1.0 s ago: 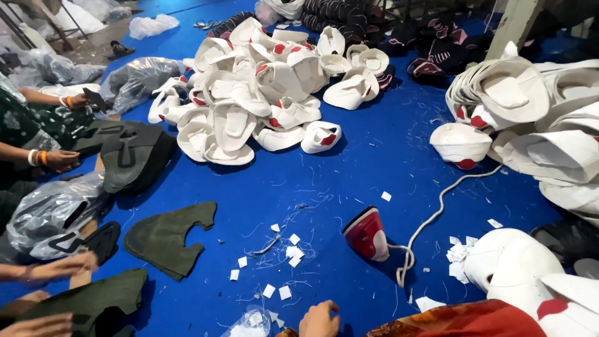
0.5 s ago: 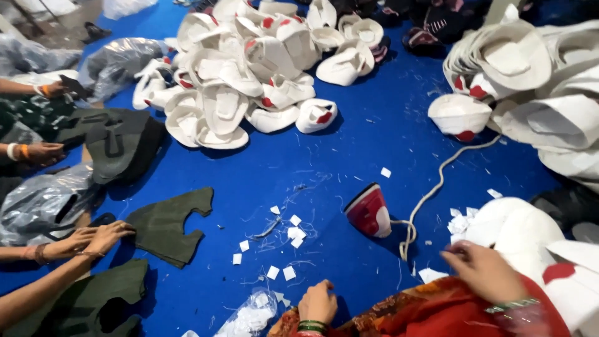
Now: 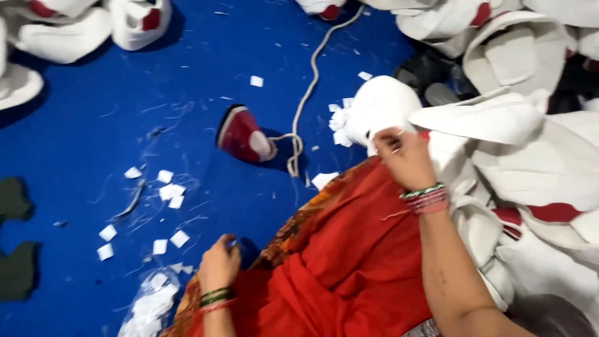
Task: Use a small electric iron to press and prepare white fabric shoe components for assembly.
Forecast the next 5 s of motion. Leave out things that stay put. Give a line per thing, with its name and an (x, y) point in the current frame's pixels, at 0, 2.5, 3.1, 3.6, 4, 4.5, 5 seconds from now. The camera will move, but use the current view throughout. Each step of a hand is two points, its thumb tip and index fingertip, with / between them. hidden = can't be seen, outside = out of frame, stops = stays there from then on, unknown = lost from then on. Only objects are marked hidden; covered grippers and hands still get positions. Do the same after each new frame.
white fabric shoe upper: hidden (257, 198) (252, 219) (240, 218) (242, 222) (245, 211) (244, 217)
left hand: (236, 243)/(233, 237) (231, 228)/(211, 216) (250, 241)/(238, 232) (259, 244)/(247, 243) (256, 241)/(247, 247) (232, 204)/(231, 206) (174, 249)/(171, 239)

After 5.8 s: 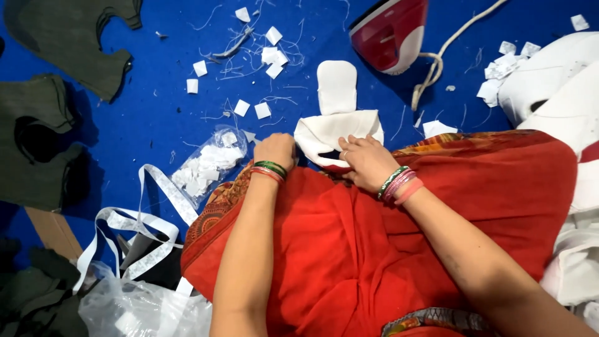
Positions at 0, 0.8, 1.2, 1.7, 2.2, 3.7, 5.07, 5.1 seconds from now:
white fabric shoe upper: (338, 126) (349, 141) (348, 139) (348, 146) (345, 154) stops
small white square label: (296, 146) (295, 128) (293, 122) (319, 108) (345, 94) (346, 100) (294, 164) (294, 164)
left hand: (287, 154)/(288, 150) (288, 125)/(291, 112) (283, 123)/(288, 109) (343, 89)/(343, 84) (344, 91)/(344, 87) (337, 108)/(338, 102) (232, 126)/(232, 129) (232, 125)/(231, 125)
right hand: (348, 178)/(344, 161) (353, 192)/(346, 173) (350, 194)/(346, 176) (355, 164)/(348, 160) (347, 162)/(351, 102) (352, 165)/(351, 102) (355, 159)/(359, 99) (355, 160)/(360, 99)

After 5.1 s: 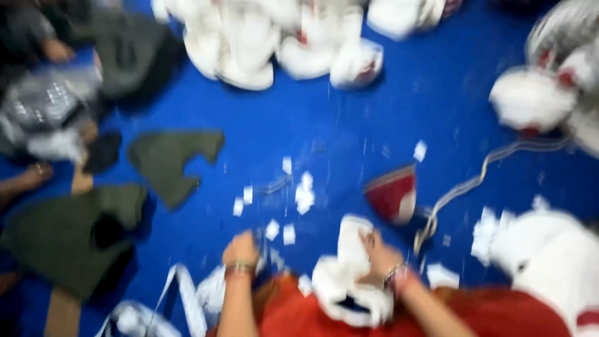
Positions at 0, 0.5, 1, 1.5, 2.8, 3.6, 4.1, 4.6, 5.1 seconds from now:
red and white electric iron: (393, 195) (393, 195) (393, 195) (393, 195) (393, 195) (393, 195) (376, 183) (370, 212) (370, 200)
white fabric shoe upper: (352, 279) (355, 242) (346, 233) hidden (345, 270) (347, 270) (347, 268) (345, 271) (345, 263)
small white square label: hidden (263, 223) (278, 223) (330, 231) (348, 221) (348, 221) (346, 222) (344, 226) hidden
left hand: (252, 238)/(251, 238) (257, 219)/(259, 217) (273, 219)/(275, 213) (330, 223)/(329, 217) (340, 221)/(335, 217) (338, 244)/(344, 225) (339, 245)/(343, 226) (343, 245)/(343, 229) (369, 274)/(354, 246)
right hand: (359, 282)/(362, 227) (376, 255)/(360, 231) (358, 241)/(348, 230) unknown

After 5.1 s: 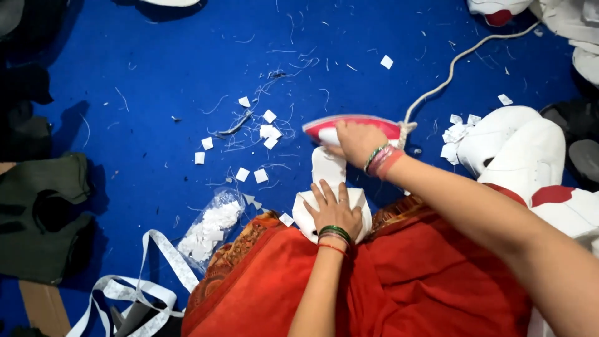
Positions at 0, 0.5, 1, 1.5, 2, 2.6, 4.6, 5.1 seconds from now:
red and white electric iron: (356, 131) (356, 153) (345, 153) (351, 148) (368, 92) (381, 112) (366, 115) (366, 115)
white fabric shoe upper: (567, 211) (567, 211) (567, 211) (567, 211) (567, 211) (567, 211) hidden (300, 185)
left hand: (357, 209)/(339, 182) (356, 212)/(340, 183) (358, 212)/(340, 184) (351, 210)/(337, 179) (357, 201)/(327, 163) (354, 198)/(331, 166) (356, 202)/(320, 147) (259, 189)/(248, 167)
right hand: (327, 147)/(344, 132) (332, 170)/(344, 151) (318, 167)/(335, 149) (326, 160)/(341, 144) (363, 104)/(385, 100) (385, 148)/(399, 142) unknown

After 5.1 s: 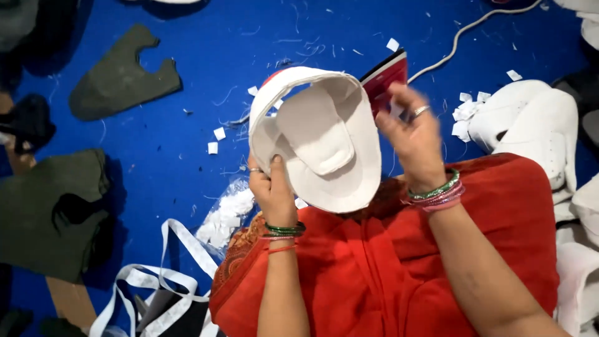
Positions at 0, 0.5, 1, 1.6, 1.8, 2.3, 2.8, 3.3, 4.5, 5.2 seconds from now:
white fabric shoe upper: (315, 139) (325, 155) (340, 172) (340, 165) (339, 166) (338, 162) (348, 165) (343, 167) (334, 178) (334, 177)
small white square label: hidden hidden hidden hidden hidden hidden hidden (474, 83) (333, 135) (331, 132)
left hand: (277, 155)/(265, 136) (326, 170)/(291, 150) (334, 162)/(326, 169) (324, 162)/(323, 145) (320, 161)/(321, 148) (344, 165)/(341, 151) (349, 170)/(344, 154) (347, 171)/(342, 158) (339, 156)/(330, 139) (339, 156)/(329, 138)
right hand: (379, 119)/(382, 99) (372, 147)/(349, 145) (354, 204)/(349, 185) (364, 212)/(349, 187) (355, 210)/(346, 187) (373, 191)/(364, 175) (455, 109)/(454, 101) (471, 84)/(471, 80) (336, 131)/(338, 131) (337, 133)/(339, 132)

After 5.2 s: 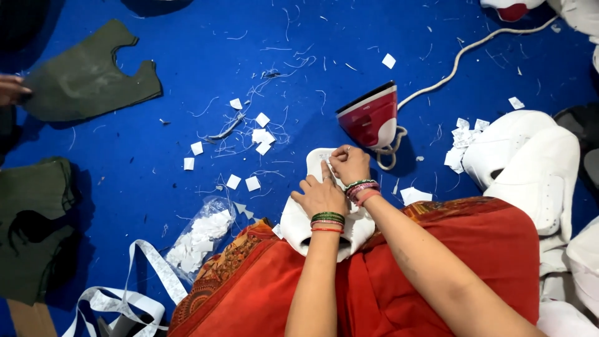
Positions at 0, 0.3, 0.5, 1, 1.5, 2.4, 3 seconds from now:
red and white electric iron: (371, 117) (371, 117) (371, 117) (358, 134) (361, 125) (350, 121) (327, 89)
left hand: (333, 182)/(322, 161) (332, 183)/(321, 160) (333, 184)/(322, 161) (338, 185)/(325, 161) (362, 202)/(339, 181) (366, 206)/(339, 182) (367, 211)/(341, 180)
right hand: (331, 157)/(333, 156) (359, 170)/(361, 172) (381, 155)/(400, 141) (335, 146)/(348, 122) (323, 145)/(341, 132) (320, 150)/(333, 129) (322, 110)/(340, 93)

